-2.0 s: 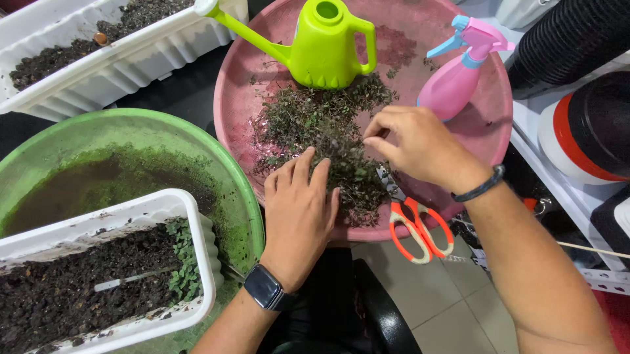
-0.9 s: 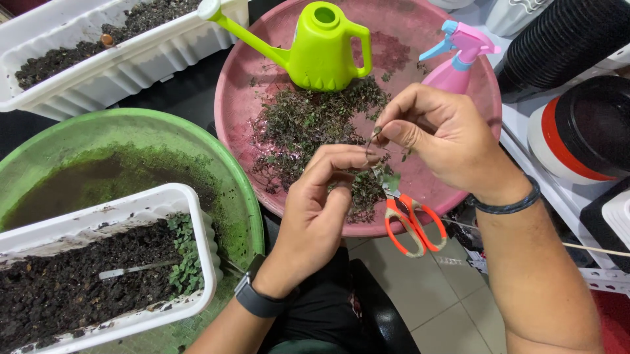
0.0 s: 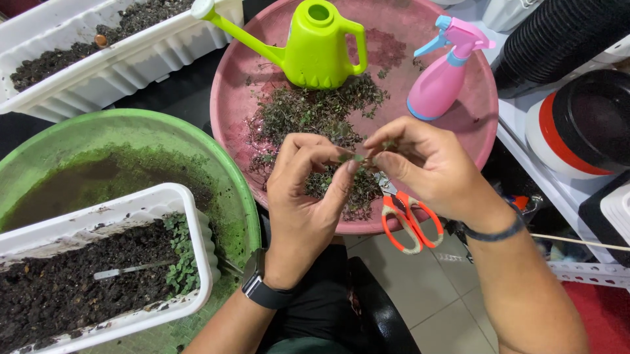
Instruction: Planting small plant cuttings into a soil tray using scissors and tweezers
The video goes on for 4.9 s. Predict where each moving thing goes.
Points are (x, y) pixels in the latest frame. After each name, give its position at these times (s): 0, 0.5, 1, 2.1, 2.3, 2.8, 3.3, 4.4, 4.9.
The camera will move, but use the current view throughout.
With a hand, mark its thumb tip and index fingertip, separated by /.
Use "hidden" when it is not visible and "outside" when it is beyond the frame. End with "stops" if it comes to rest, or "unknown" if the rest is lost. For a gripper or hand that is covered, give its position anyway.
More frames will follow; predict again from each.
orange-handled scissors: (402, 206) (396, 200) (416, 201) (453, 215) (458, 217) (451, 215) (447, 216) (449, 201) (406, 198)
small leafy plant cutting: (354, 157) (337, 163) (335, 165) (398, 143) (402, 143) (404, 149) (403, 150) (398, 148) (317, 312)
left hand: (354, 162)/(346, 160) (339, 164)/(338, 160) (339, 166)/(343, 156) (396, 146)/(401, 137) (401, 147)/(404, 139) (403, 152)/(407, 145) (402, 153)/(407, 147) (394, 155)/(396, 156) (315, 300)/(326, 301)
right hand: (377, 159)/(369, 146) (400, 228)/(411, 207) (437, 226)/(428, 194) (462, 242)/(471, 209) (460, 248)/(470, 210) (453, 243)/(465, 211) (449, 244)/(459, 212) (455, 223)/(463, 196) (411, 218)/(416, 191)

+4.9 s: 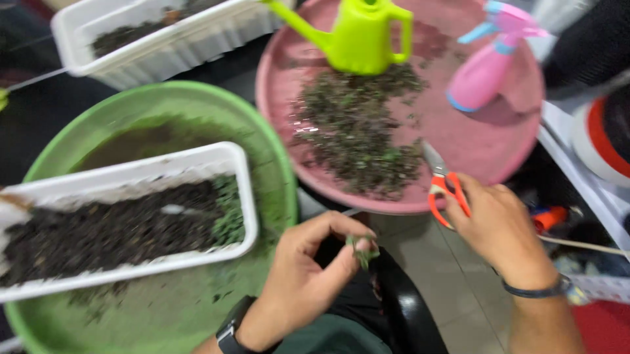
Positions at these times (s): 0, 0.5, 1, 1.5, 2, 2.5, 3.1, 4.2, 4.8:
small leafy plant cutting: (362, 251) outside outside (186, 342) (138, 326) (106, 317) (93, 302) (171, 298) (203, 301)
long metal tweezers: (282, 233) (282, 233) (282, 233) (282, 233) (288, 242) (312, 236) (312, 230) (272, 264) (275, 245)
left hand: (362, 239)/(370, 243) (205, 345)/(216, 341) outside/(170, 349) outside/(180, 345) (142, 318)/(146, 307) (120, 281)/(122, 278) (106, 294)/(109, 292) (173, 299)/(168, 301) (181, 318)/(169, 263)
right hand: (446, 199)/(454, 175) (265, 330)/(260, 304) outside/(190, 345) (208, 334)/(214, 334) (264, 265)/(274, 244) (296, 238)/(293, 235) (289, 242)/(296, 223) (237, 281)/(252, 261) (247, 250)/(260, 237)

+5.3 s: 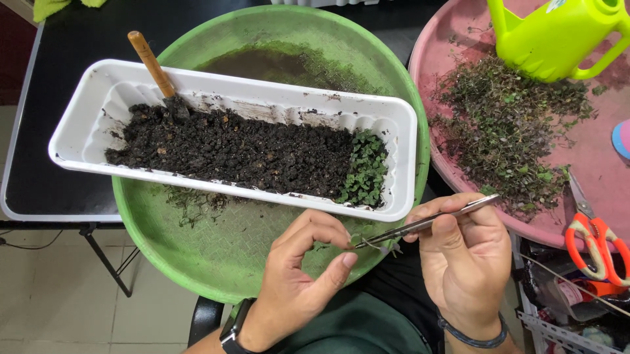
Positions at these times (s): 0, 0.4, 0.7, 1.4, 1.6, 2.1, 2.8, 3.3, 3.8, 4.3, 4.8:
small leafy plant cutting: (372, 245) (373, 246) (371, 260) (377, 261) (388, 243) (401, 167) (373, 162) (366, 151) (361, 145) (357, 145) hidden
long metal tweezers: (426, 222) (425, 222) (429, 225) (429, 227) (444, 214) (472, 155) (433, 147) (415, 141) (394, 136) hidden hidden
thin metal spatula tool: hidden hidden hidden hidden hidden hidden hidden (322, 141) (302, 137) stops
left hand: (353, 253)/(349, 250) (353, 253)/(348, 251) (355, 258)/(349, 258) (358, 266)/(353, 264) (357, 262)/(344, 250) (365, 269)/(330, 278) (362, 167)/(371, 137) (330, 146)/(338, 138) (306, 138)/(313, 141) (309, 140)/(316, 141) (308, 143)/(314, 144)
right hand: (444, 220)/(444, 208) (443, 219)/(441, 209) (443, 225)/(442, 214) (439, 227)/(437, 216) (453, 214)/(453, 204) (470, 149)/(481, 150) (424, 152)/(432, 144) (408, 153)/(417, 146) (379, 152)/(385, 146) (380, 134)/(376, 154) (357, 159)/(372, 166)

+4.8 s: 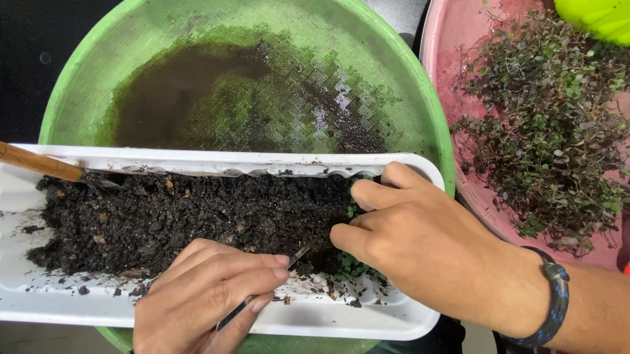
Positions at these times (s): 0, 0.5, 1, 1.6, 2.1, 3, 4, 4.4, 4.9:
small leafy plant cutting: hidden hidden hidden (353, 241) (353, 244) (359, 246) (373, 243) (372, 237) (370, 236)
thin metal spatula tool: (264, 287) (264, 287) (262, 288) (263, 288) (264, 288) (266, 280) (306, 268) (327, 252) (340, 246)
left hand: (272, 291)/(284, 280) (272, 294)/(286, 281) (267, 297)/(285, 281) (269, 292)/(285, 280) (270, 289)/(285, 278) (269, 285)/(286, 270) (305, 273)/(316, 260) (320, 271)/(331, 259) (314, 281)/(341, 268)
right hand: (352, 238)/(374, 254) (375, 235)/(377, 250) (377, 239)/(380, 247) (379, 235)/(382, 238) (375, 240)/(378, 239) (386, 229)/(386, 236) (397, 253)/(401, 248) (400, 246)/(400, 245) (396, 245)/(396, 244)

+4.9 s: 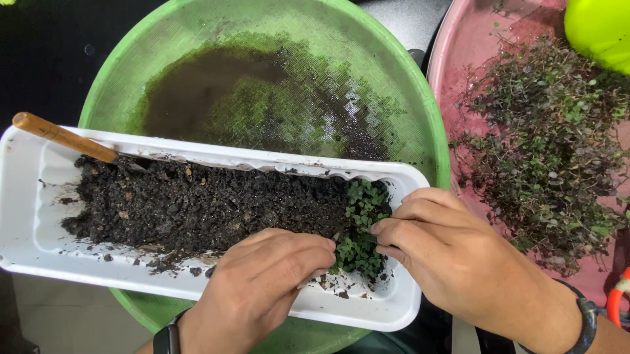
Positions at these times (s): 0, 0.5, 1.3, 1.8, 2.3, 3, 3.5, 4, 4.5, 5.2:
long metal tweezers: hidden hidden hidden hidden (381, 242) (368, 243) (361, 238) (379, 238) (378, 249) (378, 263)
left hand: (305, 268)/(331, 260) (309, 256)/(336, 253) (309, 251)/(347, 252) (331, 263)/(343, 262) (331, 244)/(356, 249) (322, 251)/(349, 251) (327, 248)/(344, 245) (325, 249)/(343, 245) stops
right hand: (382, 245)/(383, 245) (380, 243)/(383, 245) (384, 236)/(384, 241) (385, 234)/(384, 241) (381, 239)/(384, 244) (386, 231)/(386, 247) (373, 235)/(378, 244) (380, 247)/(394, 243) (390, 261)/(391, 264) (373, 271)/(394, 274)

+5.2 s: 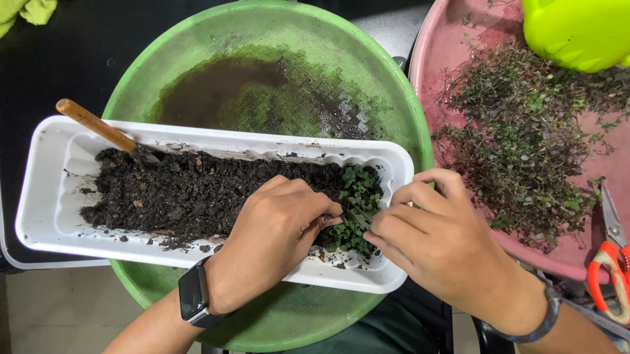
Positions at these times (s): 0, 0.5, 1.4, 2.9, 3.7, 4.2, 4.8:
orange-handled scissors: (613, 252) (613, 252) (613, 252) outside outside stops
long metal tweezers: (368, 222) (432, 205) (446, 240) (427, 243) stops
small green leafy sprig: hidden hidden hidden (590, 210) (560, 202) outside outside
left hand: (326, 219)/(336, 217) (322, 252)/(311, 191) (277, 228)/(297, 220) (408, 305)/(420, 312) (485, 320)/(494, 326) (624, 327)/(628, 287) outside
right hand: (365, 231)/(383, 232) (430, 206)/(448, 206) (460, 233)/(457, 235) (586, 276)/(620, 247) (562, 204)/(563, 201) outside outside

